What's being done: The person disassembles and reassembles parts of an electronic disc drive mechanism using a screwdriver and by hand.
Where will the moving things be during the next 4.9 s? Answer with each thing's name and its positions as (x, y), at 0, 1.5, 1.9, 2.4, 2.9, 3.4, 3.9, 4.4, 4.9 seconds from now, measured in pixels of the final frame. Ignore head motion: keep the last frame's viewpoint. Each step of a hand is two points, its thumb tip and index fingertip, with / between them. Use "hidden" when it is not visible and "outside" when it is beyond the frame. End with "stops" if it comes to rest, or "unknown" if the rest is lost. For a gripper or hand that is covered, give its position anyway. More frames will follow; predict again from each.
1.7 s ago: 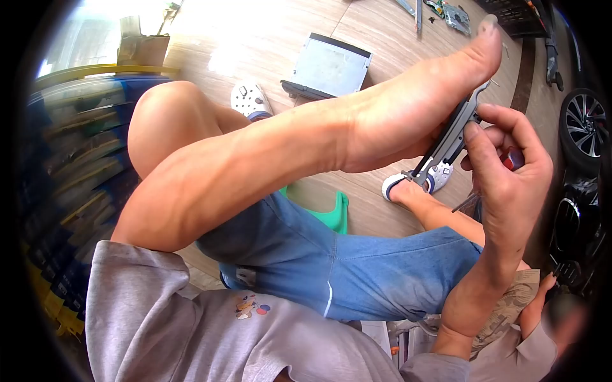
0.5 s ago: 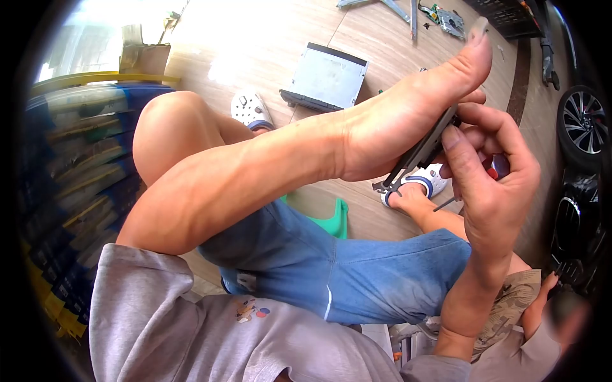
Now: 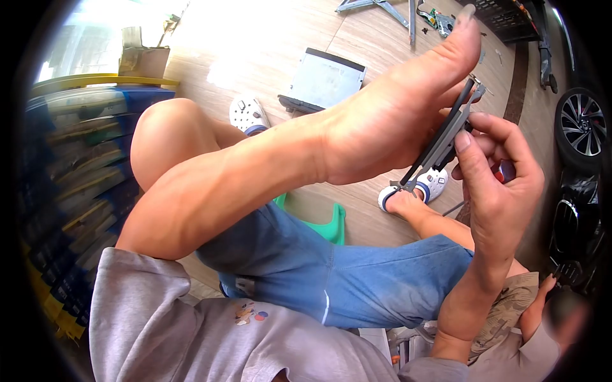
metal disc drive roller bracket with black flap: (442, 137) (453, 136) (455, 136) (453, 131) stops
left hand: (469, 35)/(471, 104) (474, 114)/(468, 127) (468, 115)/(464, 129) (469, 111)/(462, 124) (467, 110)/(462, 123) stops
right hand: (461, 140)/(467, 120) (483, 133)/(492, 116) (483, 128)/(490, 118) (489, 125)/(490, 106) (491, 132)/(491, 110) (493, 134)/(493, 117) (489, 127)/(491, 116) (490, 121)/(486, 111) (491, 123)/(487, 111)

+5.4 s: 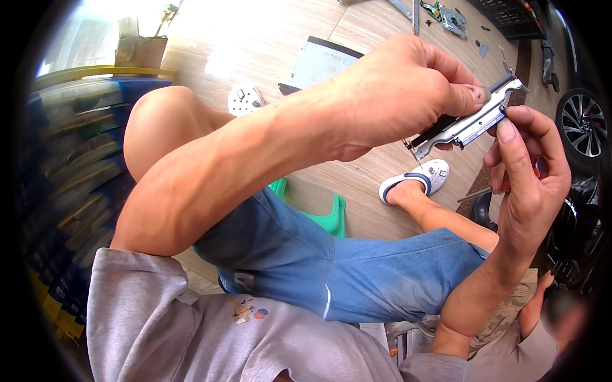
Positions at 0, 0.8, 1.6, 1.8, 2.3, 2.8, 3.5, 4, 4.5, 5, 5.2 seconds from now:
right hand: (506, 123)/(507, 107) (502, 118)/(503, 108) (512, 115)/(508, 106) (508, 107)/(502, 108) (514, 114)/(510, 109) (513, 115)/(509, 112) (512, 117)/(508, 110) (508, 124)/(501, 111) stops

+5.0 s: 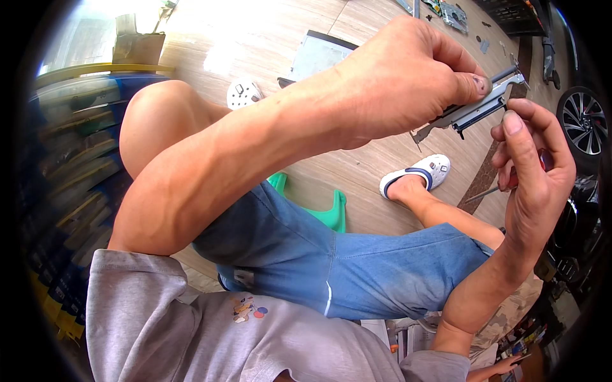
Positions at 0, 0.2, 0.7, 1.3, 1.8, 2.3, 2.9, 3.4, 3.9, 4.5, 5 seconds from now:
metal disc drive roller bracket with black flap: (471, 107) (471, 106) (470, 105) (470, 103) (469, 101) (467, 100) (462, 100) (460, 100) (465, 97) (465, 102) (469, 110)
left hand: (484, 90)/(476, 97) (483, 89)/(477, 96) (482, 87)/(476, 96) (495, 82)/(485, 98) (502, 83)/(490, 101) (497, 78)/(488, 98) (491, 76)/(485, 96) (486, 77)/(483, 89) (482, 74)/(476, 86) (478, 79)/(481, 99) (483, 94)/(488, 110)
right hand: (512, 118)/(510, 100) (517, 119)/(512, 102) (510, 115)/(506, 103) (505, 110)/(504, 102) (505, 108)/(505, 101) (508, 106)/(505, 101) (505, 108)/(503, 104) (511, 110)/(511, 109) (515, 110)/(515, 111) (511, 111)/(509, 111) (517, 108)/(515, 105)

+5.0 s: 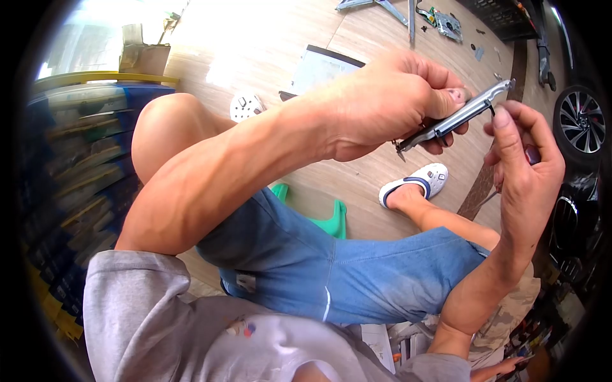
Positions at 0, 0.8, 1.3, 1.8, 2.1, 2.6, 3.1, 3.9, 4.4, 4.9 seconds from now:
metal disc drive roller bracket with black flap: (455, 117) (449, 138) (484, 120) (502, 125) (535, 198) (526, 166) (502, 128) (507, 145) stops
red-handled screwdriver: (507, 178) (508, 178) (528, 184) (550, 194) (574, 211) (567, 202) (539, 205) (542, 209) (542, 207) (540, 203)
left hand: (467, 101)/(472, 115) (447, 82)/(443, 125) (466, 122)/(449, 120) (466, 135)/(462, 105) (485, 189)/(499, 147) (484, 157)/(498, 122) (458, 108)/(486, 94) (460, 114)/(493, 112) (451, 113)/(493, 108) (452, 118)/(485, 109)
right hand: (500, 111)/(500, 108) (505, 112)/(500, 110) (535, 117)/(527, 119) (562, 150)/(555, 149) (585, 226)/(580, 217) (568, 189)/(568, 190) (542, 153)/(541, 132) (518, 176)/(536, 128) (512, 164)/(530, 139) (514, 155)/(526, 136)

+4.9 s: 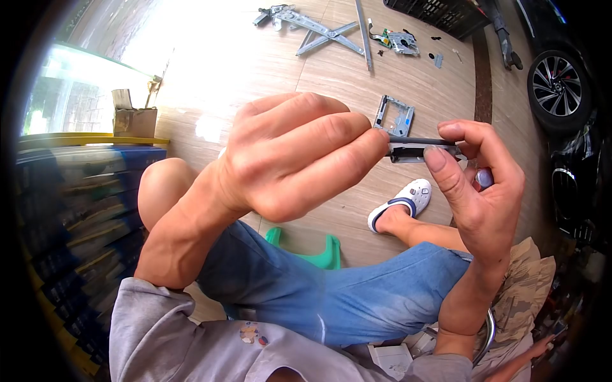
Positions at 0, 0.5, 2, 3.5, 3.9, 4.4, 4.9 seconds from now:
metal disc drive roller bracket with black flap: (411, 148) (411, 138) (410, 139) (405, 127) (402, 123) stops
red-handled screwdriver: (476, 189) (492, 186) (483, 179) (486, 178) (483, 177) (477, 180) (480, 181)
left hand: (351, 146)/(367, 130) (357, 133)/(371, 118) (361, 134)/(374, 122) (366, 129)/(368, 108) (379, 129)/(373, 112) (377, 127)/(372, 107) (378, 112)/(374, 71)
right hand: (430, 155)/(446, 132) (467, 137)/(474, 121) (438, 159)/(445, 128) (445, 150)/(456, 130) (444, 146)/(453, 126) (440, 144)/(449, 136) (442, 144)/(447, 142)

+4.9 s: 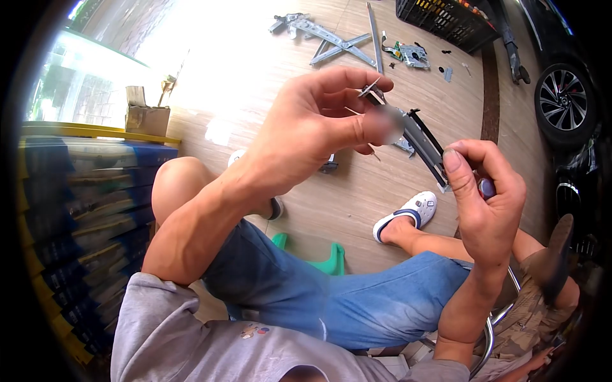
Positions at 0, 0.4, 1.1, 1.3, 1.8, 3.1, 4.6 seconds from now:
metal disc drive roller bracket with black flap: (413, 136) (413, 137) (406, 133) (407, 132) (405, 132) (409, 131) (407, 156)
red-handled screwdriver: (483, 191) (472, 200) (456, 198) (456, 196) (458, 194) (459, 197) (493, 198)
left hand: (393, 125)/(389, 86) (386, 119)/(384, 83) (387, 111)/(388, 80) (390, 111)/(390, 81) (403, 125)/(392, 96) (405, 121)/(398, 91) (391, 160)/(397, 143)
right hand: (449, 156)/(453, 154) (449, 155)/(448, 160) (420, 162)/(426, 139) (421, 162)/(429, 136) (424, 154)/(434, 132) (426, 158)/(433, 133) (501, 142)/(496, 118)

